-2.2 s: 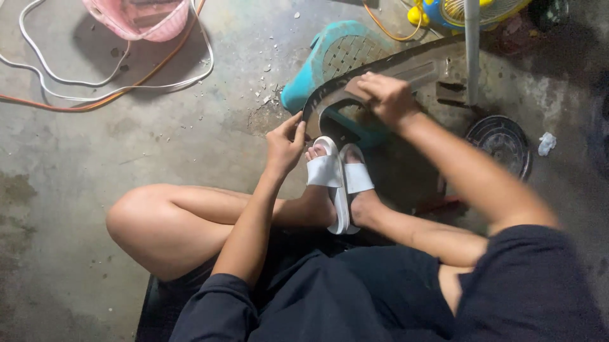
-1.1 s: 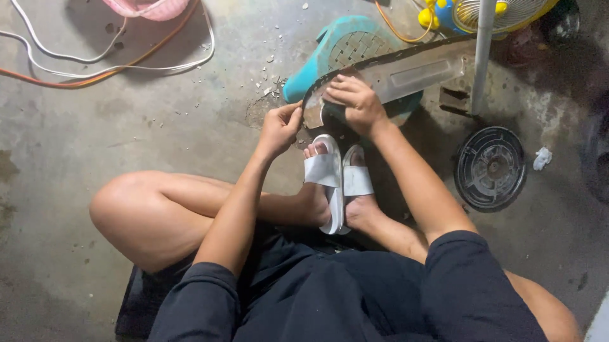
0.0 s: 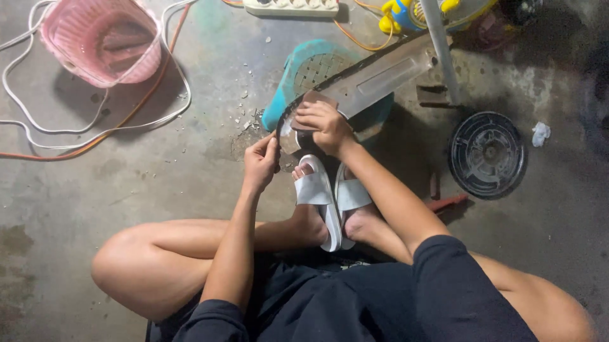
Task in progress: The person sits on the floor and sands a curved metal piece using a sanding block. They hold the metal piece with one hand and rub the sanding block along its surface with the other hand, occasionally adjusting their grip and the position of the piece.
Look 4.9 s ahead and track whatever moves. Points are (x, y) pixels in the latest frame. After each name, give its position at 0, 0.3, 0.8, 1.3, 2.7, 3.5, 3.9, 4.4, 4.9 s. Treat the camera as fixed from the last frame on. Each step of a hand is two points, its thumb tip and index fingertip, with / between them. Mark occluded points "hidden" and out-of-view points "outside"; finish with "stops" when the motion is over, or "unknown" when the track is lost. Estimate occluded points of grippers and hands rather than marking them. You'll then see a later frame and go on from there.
reddish-brown sanding block: (316, 106) (316, 105) (309, 111) (302, 125) (301, 116) (297, 125) (315, 104) (310, 109) (314, 138)
right hand: (319, 131)/(295, 119) (319, 131)/(295, 119) (311, 133)/(294, 135) (311, 158)/(289, 141) (306, 145)/(292, 136) (302, 153)/(284, 140) (307, 128)/(293, 115) (309, 131)/(289, 117) (297, 165)/(286, 133)

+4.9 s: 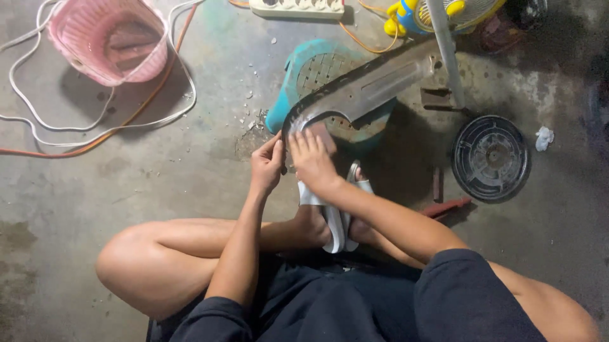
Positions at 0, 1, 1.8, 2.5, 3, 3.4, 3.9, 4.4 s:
reddish-brown sanding block: (319, 140) (330, 126) (347, 103) (323, 134) (321, 134) (334, 115) (331, 121) (332, 124)
right hand: (301, 167)/(290, 134) (306, 160)/(303, 122) (342, 131)/(322, 103) (302, 161)/(295, 133) (303, 159)/(292, 135) (319, 134)/(308, 114) (314, 138)/(305, 119) (309, 144)/(305, 121)

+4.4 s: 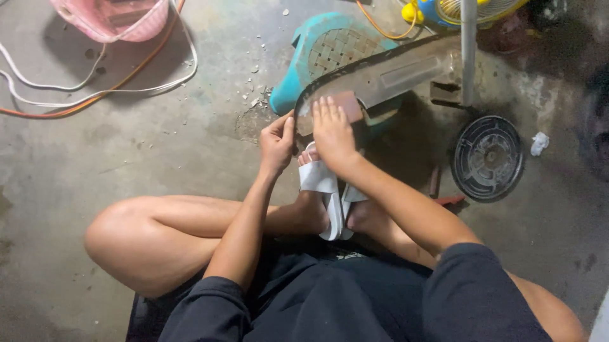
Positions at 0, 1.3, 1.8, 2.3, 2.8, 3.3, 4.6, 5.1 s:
curved metal chain guard: (376, 79) (376, 74) (382, 74) (411, 72) (395, 58) (371, 72) (368, 78) (348, 62)
reddish-brown sanding block: (343, 107) (354, 119) (346, 96) (364, 81) (363, 62) (336, 84) (332, 75) (292, 65)
left hand: (291, 121)/(296, 111) (291, 119)/(296, 110) (291, 122)/(297, 111) (312, 104)/(314, 101) (302, 86)/(285, 97) (279, 115)/(284, 112) (259, 81)/(261, 76) (256, 74)/(257, 71)
right hand: (316, 126)/(315, 101) (328, 134)/(323, 114) (337, 120)/(317, 105) (345, 100)/(334, 89) (352, 85)/(331, 62) (330, 108)/(305, 89) (320, 100)/(304, 76) (294, 92)/(268, 79)

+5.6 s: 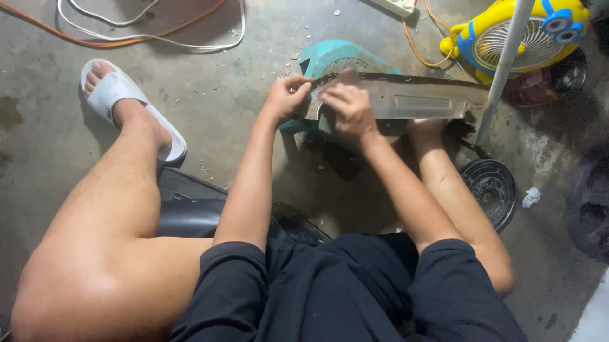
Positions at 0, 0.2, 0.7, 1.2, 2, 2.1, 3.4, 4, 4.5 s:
reddish-brown sanding block: (343, 84) (348, 84) (353, 89) (341, 108) (335, 122) (331, 130) (332, 123) (328, 128) (337, 120)
left hand: (308, 87)/(310, 82) (310, 89)/(315, 86) (308, 91)/(313, 86) (306, 92)/(311, 88) (301, 94)/(303, 92) (302, 93)/(305, 91) (299, 93)/(302, 96) (298, 91)/(300, 95) (303, 90)/(304, 90)
right hand: (335, 104)/(320, 98) (342, 101)/(326, 98) (340, 107)/(326, 95) (326, 120)/(322, 101) (306, 128)/(313, 106) (303, 131)/(310, 109) (301, 140)/(307, 110) (299, 141)/(307, 112) (313, 122)/(316, 100)

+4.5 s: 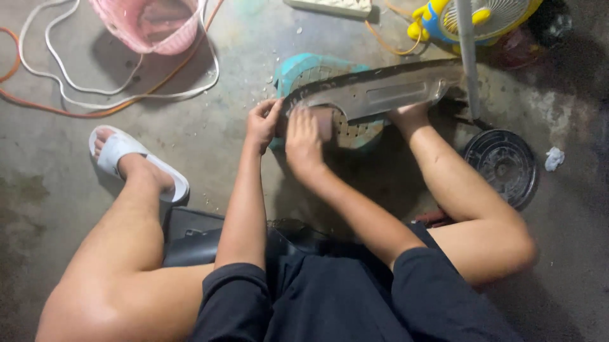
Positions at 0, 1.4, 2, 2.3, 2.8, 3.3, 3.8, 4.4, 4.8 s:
reddish-brown sanding block: (317, 123) (326, 116) (318, 122) (316, 122) (322, 111) (311, 117) (302, 124) (307, 112) (320, 107)
right hand: (295, 131)/(292, 110) (300, 126)/(300, 106) (297, 133)/(288, 116) (295, 137)/(287, 119) (299, 125)/(295, 105) (291, 130)/(286, 111) (286, 145)/(276, 125) (296, 131)/(280, 114) (301, 121)/(293, 100)

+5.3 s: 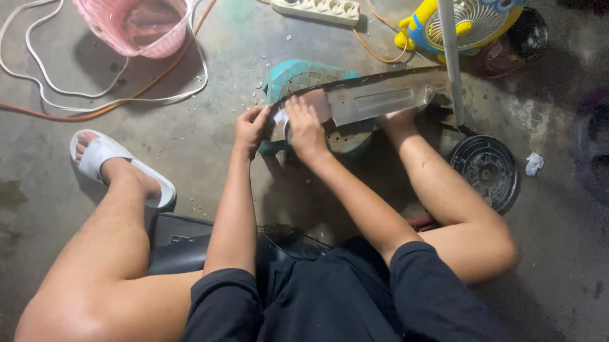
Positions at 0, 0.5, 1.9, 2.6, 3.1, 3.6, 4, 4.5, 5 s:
reddish-brown sanding block: (313, 106) (297, 114) (301, 114) (295, 124) (300, 109) (301, 108) (306, 107) (299, 113) (294, 124)
right hand: (297, 125)/(287, 100) (290, 140)/(271, 121) (287, 132)/(274, 110) (278, 148)/(268, 127) (283, 131)/(274, 102) (286, 128)/(273, 104) (287, 123)/(279, 99) (282, 127)/(271, 109) (273, 137)/(267, 119)

